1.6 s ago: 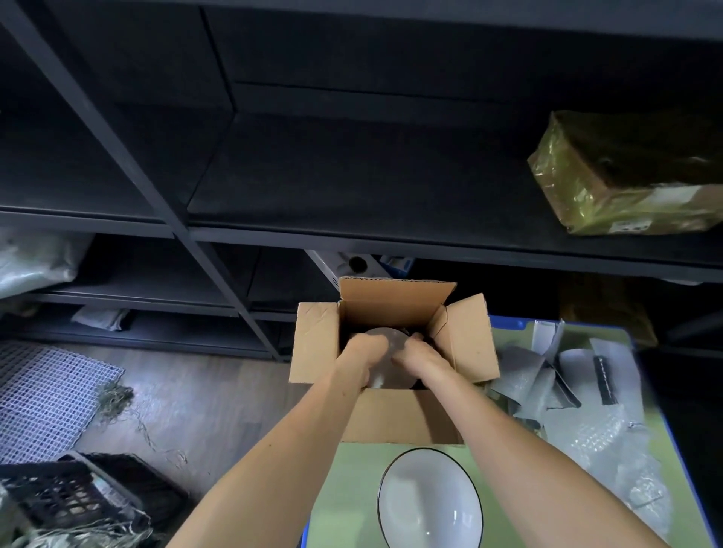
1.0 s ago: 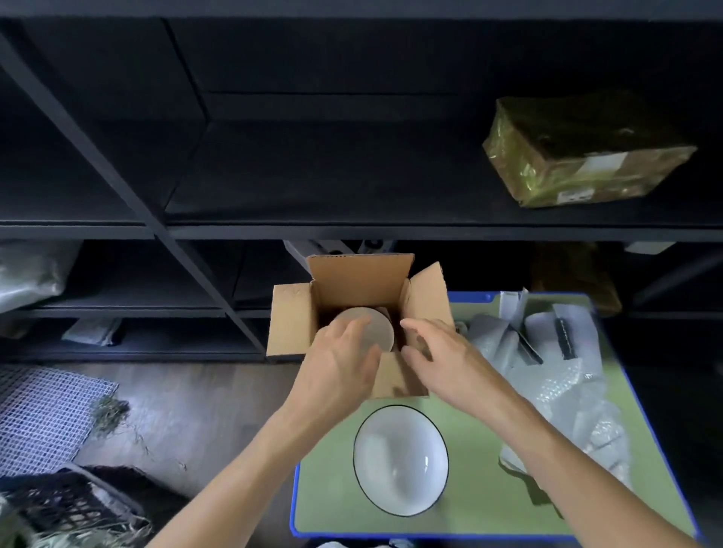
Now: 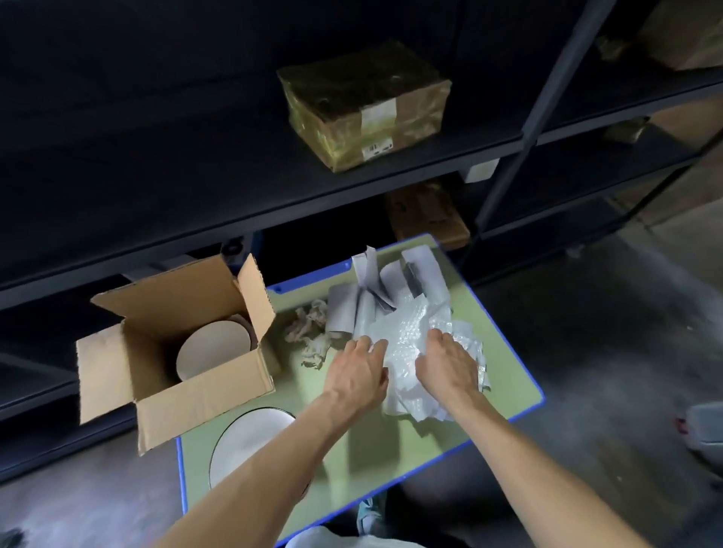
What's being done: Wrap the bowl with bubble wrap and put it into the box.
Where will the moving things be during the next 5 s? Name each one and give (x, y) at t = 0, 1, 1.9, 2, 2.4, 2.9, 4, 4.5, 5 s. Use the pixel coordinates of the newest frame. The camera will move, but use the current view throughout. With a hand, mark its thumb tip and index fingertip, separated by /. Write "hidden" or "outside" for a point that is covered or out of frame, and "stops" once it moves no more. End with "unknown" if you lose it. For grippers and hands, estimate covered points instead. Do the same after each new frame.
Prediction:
white bowl with dark rim: (255, 452) (255, 452) (267, 457) (278, 449) (342, 386) (353, 373) (162, 328) (184, 339) (197, 342)
bubble wrap sheet: (407, 345) (355, 373) (348, 395) (358, 389) (388, 360) (327, 428) (185, 381) (195, 376) (214, 304)
left hand: (386, 365)/(382, 340) (289, 390)/(294, 381) (205, 454)/(205, 449) (217, 441)/(217, 436) (290, 370)/(289, 369) (305, 358)/(294, 357) (103, 319)/(131, 336) (129, 331)/(140, 332) (157, 340)/(150, 343)
right hand: (423, 352)/(434, 336) (375, 337)/(379, 310) (362, 362)/(362, 368) (368, 361)/(378, 372) (373, 358)/(359, 355) (371, 357)/(359, 345) (204, 315)/(188, 323) (224, 332)/(222, 329) (236, 334)/(243, 325)

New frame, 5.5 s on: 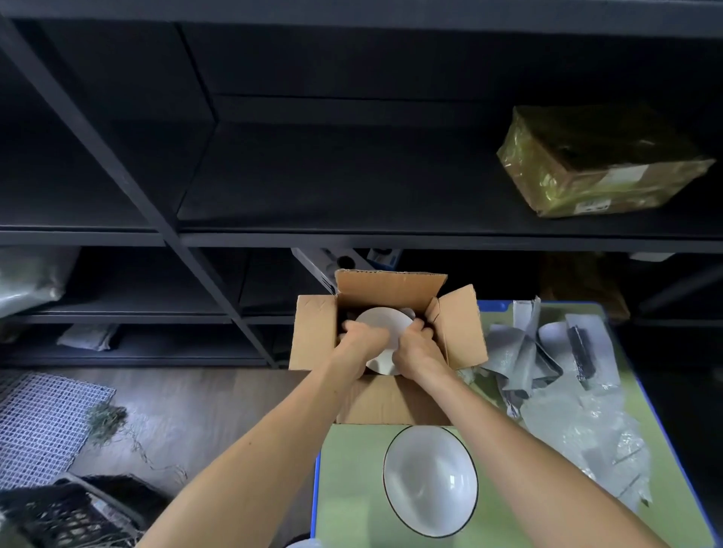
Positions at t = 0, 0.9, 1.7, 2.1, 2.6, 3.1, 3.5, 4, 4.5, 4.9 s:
bubble wrap sheet with torn edge: (571, 427) (571, 427) (571, 427) (571, 427) (571, 427) (571, 427) (571, 427) (571, 427) (581, 437) (602, 441)
left hand: (381, 333)/(351, 328) (375, 342)/(343, 327) (365, 353)/(363, 330) (369, 355)/(364, 336) (376, 350)/(362, 339) (411, 389)/(411, 370) (512, 449)/(512, 428) (542, 425)/(528, 402) (549, 415)/(535, 403) (590, 409)/(564, 377)
right hand: (406, 350)/(419, 326) (395, 362)/(418, 328) (408, 359)/(410, 336) (401, 360)/(409, 332) (401, 356)/(407, 338) (444, 388)/(427, 362) (526, 447)/(515, 418) (612, 474)/(610, 445) (633, 469)/(638, 426) (665, 448)/(644, 428)

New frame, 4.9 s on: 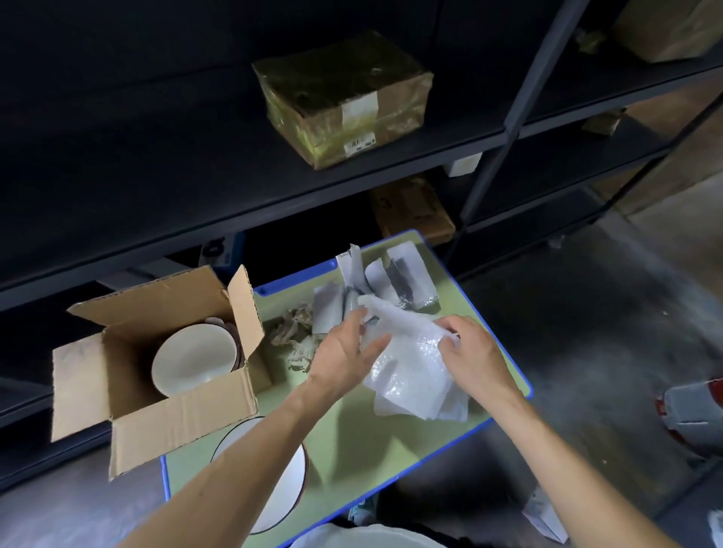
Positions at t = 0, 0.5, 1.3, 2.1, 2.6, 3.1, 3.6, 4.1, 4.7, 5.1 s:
white bowl with dark rim: (262, 475) (262, 475) (262, 475) (264, 477) (317, 420) (343, 361) (325, 340) (184, 350) (166, 345) (184, 349)
bubble wrap sheet with torn edge: (407, 356) (377, 363) (309, 396) (340, 379) (380, 348) (363, 407) (332, 407) (207, 412) (185, 387) (152, 318)
left hand: (386, 334)/(368, 313) (323, 331)/(324, 354) (221, 465)/(204, 464) (205, 471)/(203, 485) (256, 403)/(249, 430) (282, 353)/(280, 378) (256, 335)/(273, 358) (108, 352)/(151, 351) (96, 357)/(121, 367) (138, 352)/(131, 353)
right hand: (446, 341)/(430, 330) (390, 318)/(392, 332) (312, 363)/(336, 371) (347, 345)/(367, 358) (401, 325)/(390, 330) (371, 309)/(347, 315) (350, 328)/(332, 327) (211, 329)/(200, 332) (208, 328)/(203, 326) (211, 338)/(220, 315)

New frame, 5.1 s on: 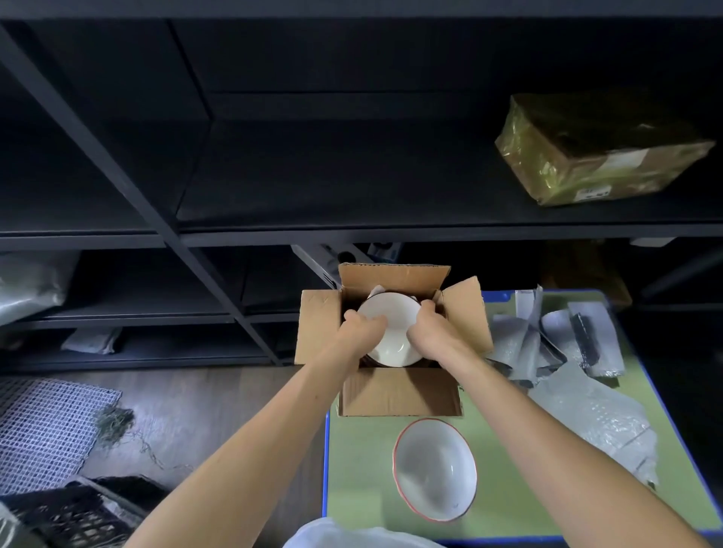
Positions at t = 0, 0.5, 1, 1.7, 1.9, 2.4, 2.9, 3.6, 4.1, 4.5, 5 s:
bubble wrap sheet with torn edge: (375, 293) (366, 296) (366, 302) stops
square bubble wrap sheet: (593, 416) (593, 416) (593, 416) (593, 416) (593, 416) (593, 416) (593, 416) (593, 416) (593, 416) (613, 426) (603, 429)
left hand: (377, 319)/(357, 316) (387, 328)/(357, 320) (383, 333)/(354, 315) (382, 362)/(357, 307) (382, 361)/(360, 309) (381, 349)/(364, 313) (423, 391)/(419, 384) (555, 440)/(547, 409) (556, 416)/(544, 392) (548, 414)/(535, 397) (537, 420)/(544, 422)
right hand: (419, 328)/(424, 310) (401, 338)/(426, 303) (410, 345)/(423, 302) (420, 349)/(422, 304) (419, 349)/(420, 305) (421, 351)/(418, 336) (456, 395)/(442, 370) (604, 480)/(606, 444) (621, 473)/(623, 455) (616, 468)/(620, 465) (617, 464)/(626, 443)

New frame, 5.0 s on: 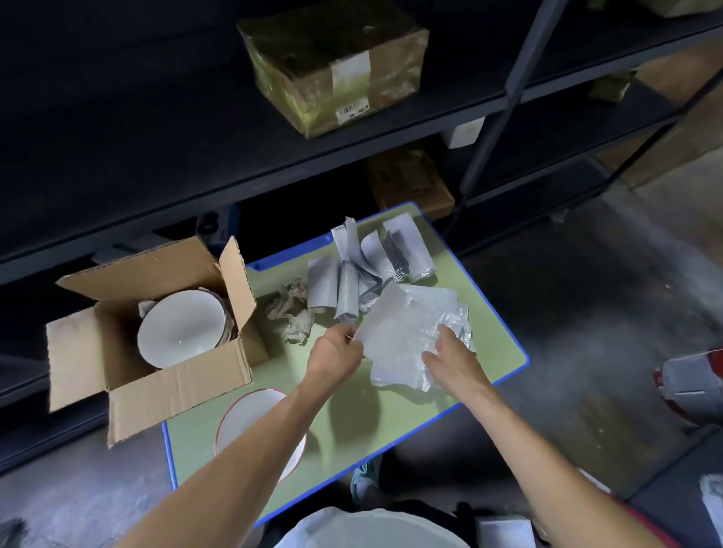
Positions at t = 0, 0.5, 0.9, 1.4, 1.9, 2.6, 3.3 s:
white bowl with red rim: (259, 435) (259, 435) (259, 435) (263, 436) (286, 434) (346, 360) (350, 314)
square bubble wrap sheet: (398, 331) (366, 309) (338, 341) (328, 364) (347, 348) (381, 393) (338, 364)
left hand: (351, 347)/(359, 346) (309, 351)/(322, 342) (267, 403)/(273, 397) (215, 428)/(211, 422) (230, 429)/(239, 426) (297, 356)/(301, 355) (305, 309)/(299, 312)
right hand: (427, 353)/(437, 330) (397, 315)/(398, 317) (366, 334)/(367, 336) (353, 355)/(339, 345) (373, 340)/(375, 339) (385, 354)/(369, 351) (378, 295)/(358, 301)

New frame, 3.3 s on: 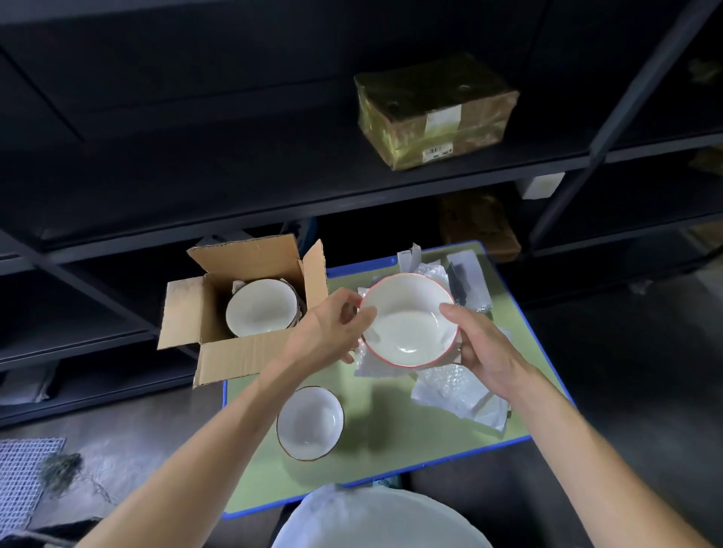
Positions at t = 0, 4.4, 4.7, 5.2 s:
white bowl with red rim: (409, 321) (242, 304) (239, 300) (231, 291)
square bubble wrap sheet: (390, 364) (282, 277) stops
left hand: (373, 307)/(366, 310) (219, 303)/(228, 303) (217, 294)/(224, 290) (202, 282)/(213, 291)
right hand: (439, 307)/(418, 311) (291, 307)/(287, 283) (289, 302)/(288, 289) (284, 283)/(277, 274)

